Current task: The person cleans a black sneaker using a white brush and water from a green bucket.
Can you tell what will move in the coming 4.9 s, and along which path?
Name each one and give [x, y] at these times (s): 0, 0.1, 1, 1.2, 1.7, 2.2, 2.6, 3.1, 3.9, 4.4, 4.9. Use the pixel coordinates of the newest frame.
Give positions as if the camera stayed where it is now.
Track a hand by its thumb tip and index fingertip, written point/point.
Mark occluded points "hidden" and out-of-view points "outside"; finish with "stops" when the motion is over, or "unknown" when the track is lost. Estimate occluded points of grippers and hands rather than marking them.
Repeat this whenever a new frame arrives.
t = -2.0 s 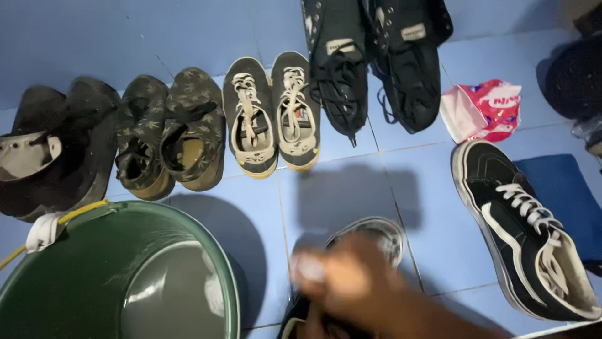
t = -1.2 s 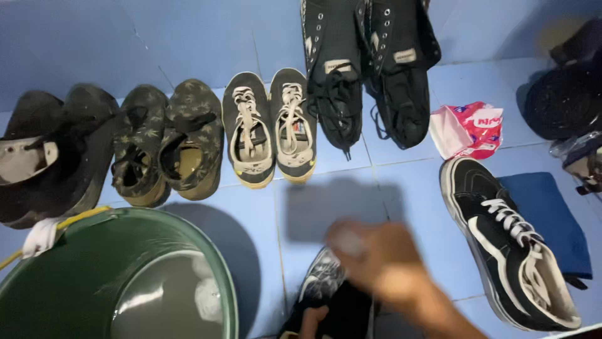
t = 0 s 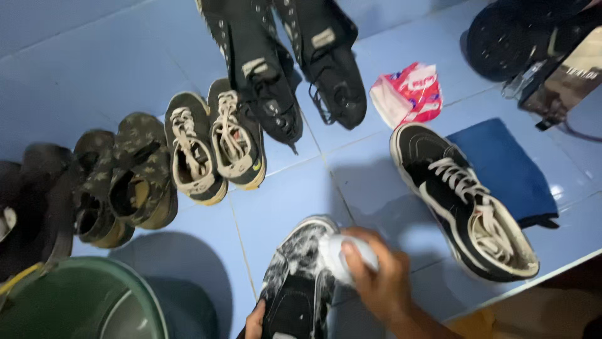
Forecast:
black sneaker with white stripe: [296, 299] [290, 295] [309, 293] [311, 296] [299, 302] [307, 302] [308, 303] [312, 307] [307, 304] [302, 300] [304, 298]
white scrubbing brush: [346, 257] [318, 306] [305, 224] [305, 252] [296, 265] [306, 259] [305, 291] [304, 285] [301, 294] [330, 215] [304, 204]
left hand: [262, 301]/[269, 301] [262, 298]/[271, 297] [306, 313]/[307, 304] [301, 318]/[292, 292] [269, 293]/[289, 274] [299, 311]/[287, 283] [308, 329]/[292, 285] [302, 307]/[295, 282] [309, 331]/[285, 284] [294, 322]/[272, 291] [295, 322]/[297, 303]
right hand: [350, 252]/[348, 240] [319, 319]/[316, 295] [291, 227]/[294, 218] [297, 276]/[291, 257] [289, 295]/[278, 266] [303, 285]/[295, 278] [314, 323]/[304, 331] [307, 317]/[299, 313] [285, 318]/[282, 294] [314, 216]/[318, 208] [285, 210]/[295, 205]

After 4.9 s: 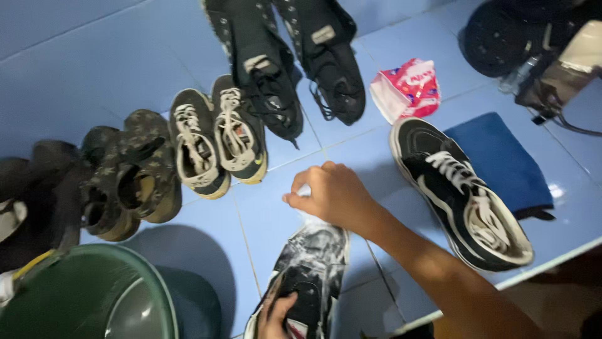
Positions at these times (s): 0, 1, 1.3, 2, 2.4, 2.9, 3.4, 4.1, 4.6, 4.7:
black sneaker with white stripe: [305, 294] [318, 295] [306, 300] [284, 306] [285, 308] [300, 307] [300, 306] [316, 304] [333, 301] [338, 297]
white scrubbing brush: [305, 200] [284, 222] [331, 205] [356, 233] [312, 251] [286, 244] [304, 262] [288, 221] [272, 274] [268, 263]
left hand: [296, 316]/[298, 299] [311, 326]/[303, 295] unknown
right hand: [287, 205]/[296, 201] [269, 232]/[276, 224] [313, 236]/[319, 214] [341, 259]/[354, 252] [296, 249]/[329, 230] [275, 242]/[300, 225] [298, 274]/[305, 247] [280, 237]/[284, 226] [263, 289]/[272, 272] [256, 273]/[271, 260]

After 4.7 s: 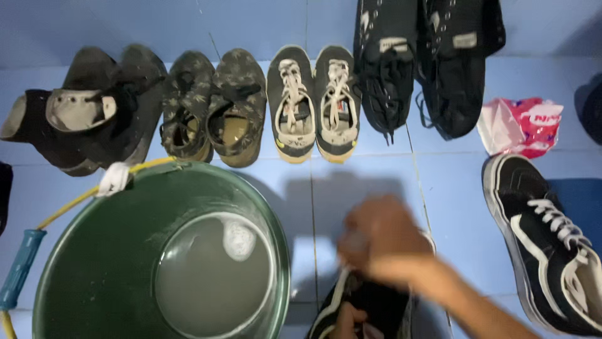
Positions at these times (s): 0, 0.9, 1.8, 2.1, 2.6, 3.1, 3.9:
black sneaker with white stripe: [372, 303] [362, 314] [353, 303] [347, 297] [395, 308] [436, 290] [432, 293]
white scrubbing brush: [353, 248] [361, 274] [358, 302] [352, 294] [468, 217] [491, 292] [511, 338]
left hand: [366, 328]/[367, 322] [321, 305]/[335, 287] [310, 295]/[351, 293] [301, 299]/[348, 294] [383, 311]/[386, 299] [453, 250]/[398, 257] [443, 269]/[406, 279]
right hand: [338, 254]/[355, 246] [348, 288]/[361, 282] [346, 308]/[369, 315] [333, 302]/[359, 307] [500, 220]/[483, 239] [502, 285]/[516, 300] outside

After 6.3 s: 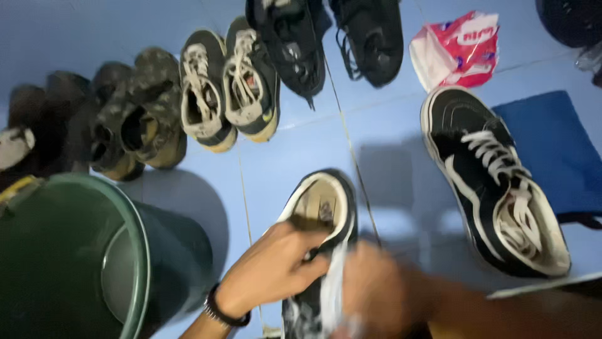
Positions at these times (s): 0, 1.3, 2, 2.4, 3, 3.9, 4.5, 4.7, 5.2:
black sneaker with white stripe: [315, 264] [315, 269] [314, 265] [315, 260] [312, 260] [302, 248] [282, 250] [280, 252] [310, 249]
white scrubbing brush: [336, 290] [341, 290] [344, 282] [357, 268] [352, 236] [324, 250] [326, 232] [325, 235] [361, 258]
left hand: [322, 259]/[313, 263] [340, 253]/[304, 270] [340, 243]/[308, 264] [335, 239]/[297, 256] [327, 238]/[288, 250] [310, 222]/[279, 243] [257, 263]/[310, 267] [259, 265]/[296, 265] [326, 240]/[294, 259]
right hand: [349, 319]/[363, 315] [351, 317]/[365, 315] [338, 314]/[366, 308] [362, 245]/[358, 241] [340, 286]/[367, 277] [315, 268]/[333, 271] [316, 249]/[328, 236] [320, 240]/[353, 256] [374, 249]/[381, 256]

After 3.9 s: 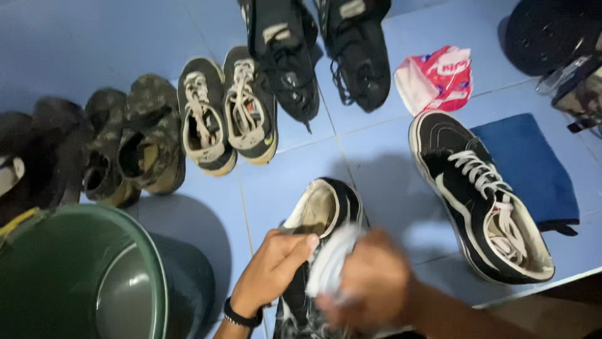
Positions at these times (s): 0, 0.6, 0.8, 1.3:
black sneaker with white stripe: [309, 264] [296, 265] [295, 267] [318, 264]
white scrubbing brush: [333, 264] [331, 247] [333, 249] [357, 273]
left hand: [315, 238]/[285, 261] [280, 277]/[320, 282] [281, 280]/[308, 279] [333, 254]/[302, 275]
right hand: [326, 281]/[343, 283] [323, 264]/[333, 251] [329, 254]/[360, 268] [369, 264]/[376, 270]

